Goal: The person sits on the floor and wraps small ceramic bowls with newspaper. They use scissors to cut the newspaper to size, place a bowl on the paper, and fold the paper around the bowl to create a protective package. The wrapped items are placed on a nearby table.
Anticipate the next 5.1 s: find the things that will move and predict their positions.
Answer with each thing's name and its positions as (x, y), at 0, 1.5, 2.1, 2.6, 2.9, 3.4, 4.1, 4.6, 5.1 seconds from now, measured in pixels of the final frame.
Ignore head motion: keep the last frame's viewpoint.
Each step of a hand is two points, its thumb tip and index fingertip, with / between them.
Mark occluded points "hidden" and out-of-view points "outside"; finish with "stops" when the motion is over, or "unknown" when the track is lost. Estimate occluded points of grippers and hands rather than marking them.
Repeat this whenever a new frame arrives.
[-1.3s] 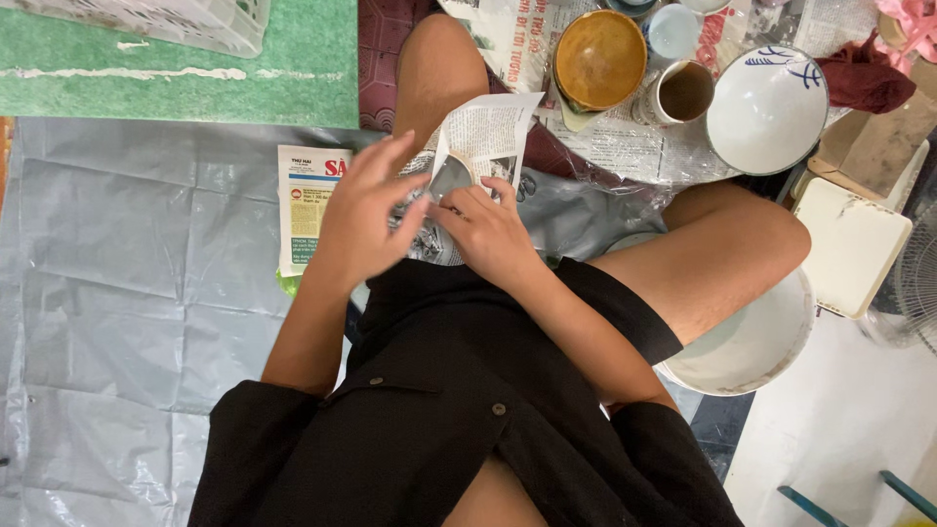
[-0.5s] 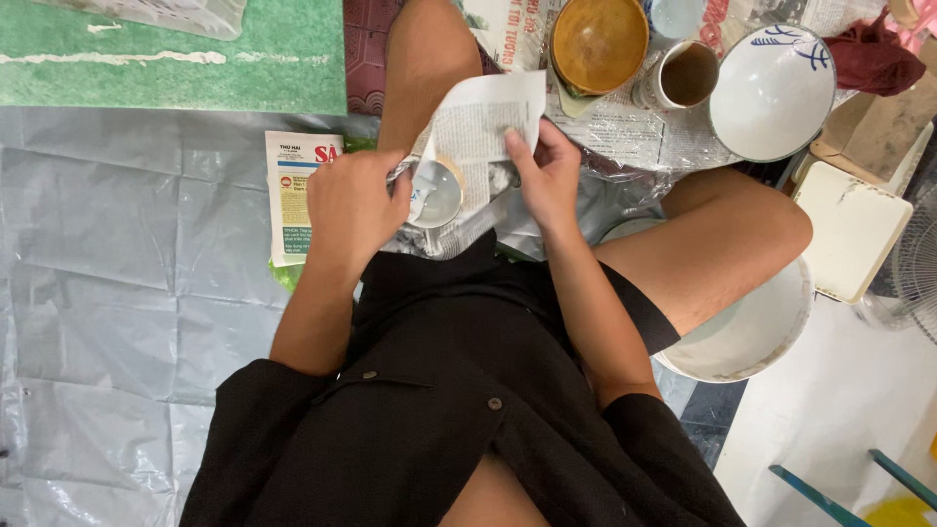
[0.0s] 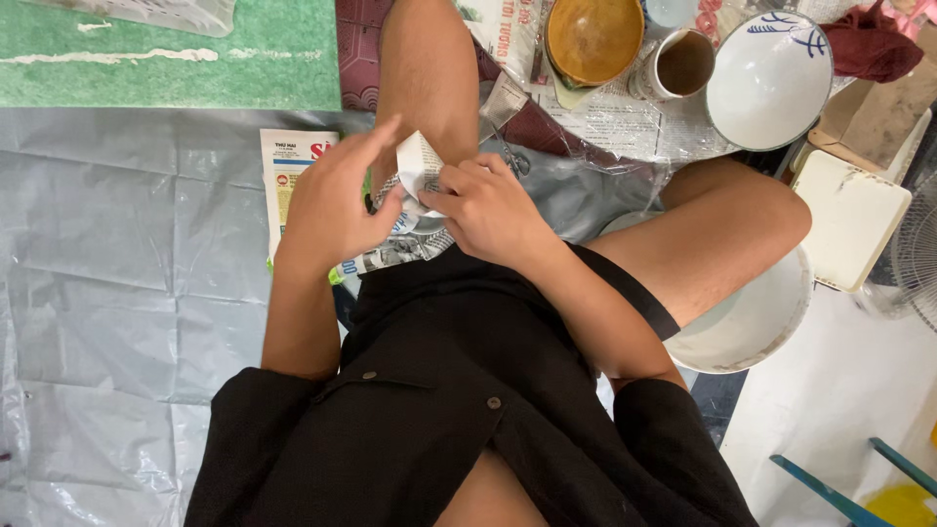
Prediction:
small ceramic bowl: (420, 209) (415, 185) (412, 189) (415, 186) (412, 184) (420, 172) (413, 175) stops
newspaper sheet with blue lettering: (411, 205) (405, 223) (412, 224) (416, 205) (414, 207) (424, 187) (421, 182) (422, 180) (417, 190)
left hand: (402, 190)/(399, 123) (397, 171)/(409, 147) (418, 178)/(414, 157) (415, 166)/(415, 152) (411, 170)/(416, 151) (417, 225)/(411, 187) (413, 198)/(399, 201) (419, 186)/(402, 189) (431, 234)/(415, 210)
right hand: (445, 221)/(420, 200) (419, 251)/(401, 194) (443, 304)/(410, 226) (420, 255)/(406, 248) (417, 229)/(422, 211) (421, 198)/(438, 178) (444, 255)/(434, 190) (439, 209)/(463, 195) (436, 191)/(442, 181)

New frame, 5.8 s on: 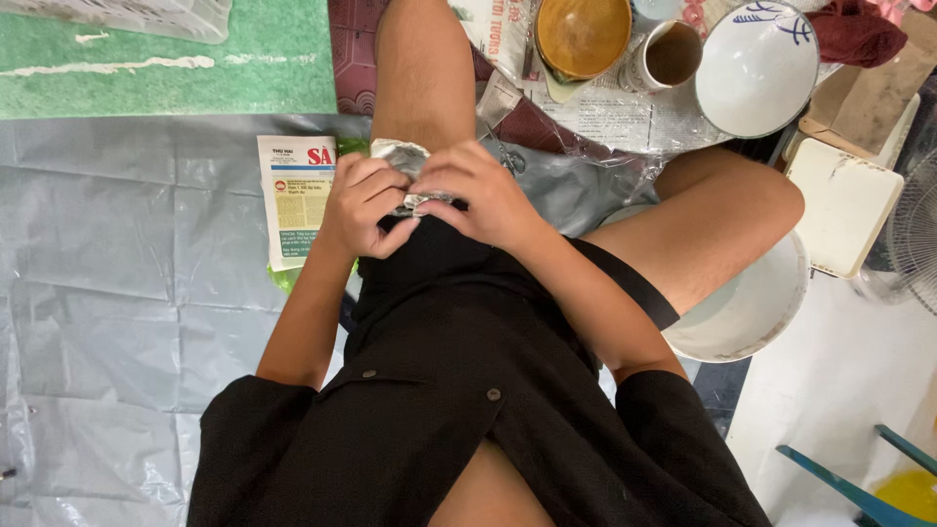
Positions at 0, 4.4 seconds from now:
right hand: (426, 213)/(422, 191) (520, 132)/(518, 109)

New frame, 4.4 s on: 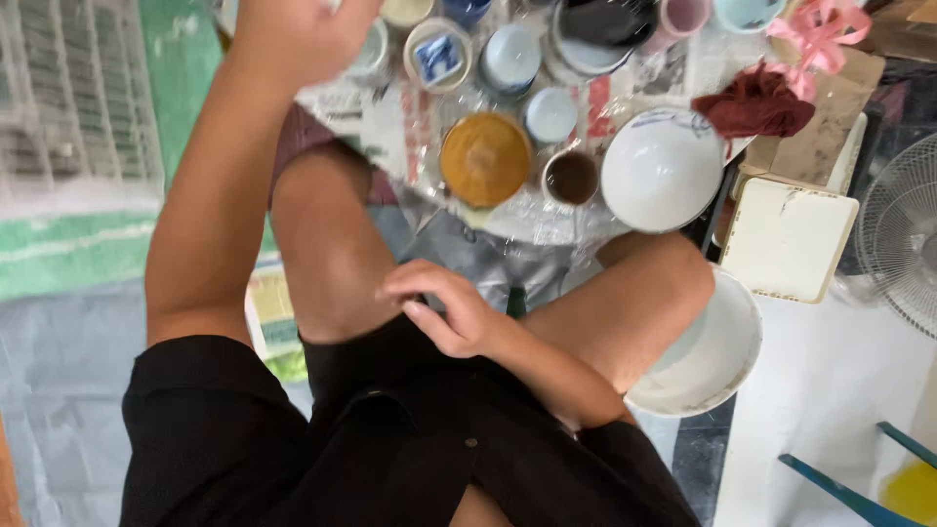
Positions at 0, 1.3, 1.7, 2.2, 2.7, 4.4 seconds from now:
newspaper sheet with black headline: hidden hidden hidden (374, 209) (367, 304) (326, 290)
right hand: (405, 305)/(394, 291) (370, 216)/(389, 189) (374, 219)/(387, 197) (411, 261)/(406, 251) (441, 353)/(430, 304) unknown

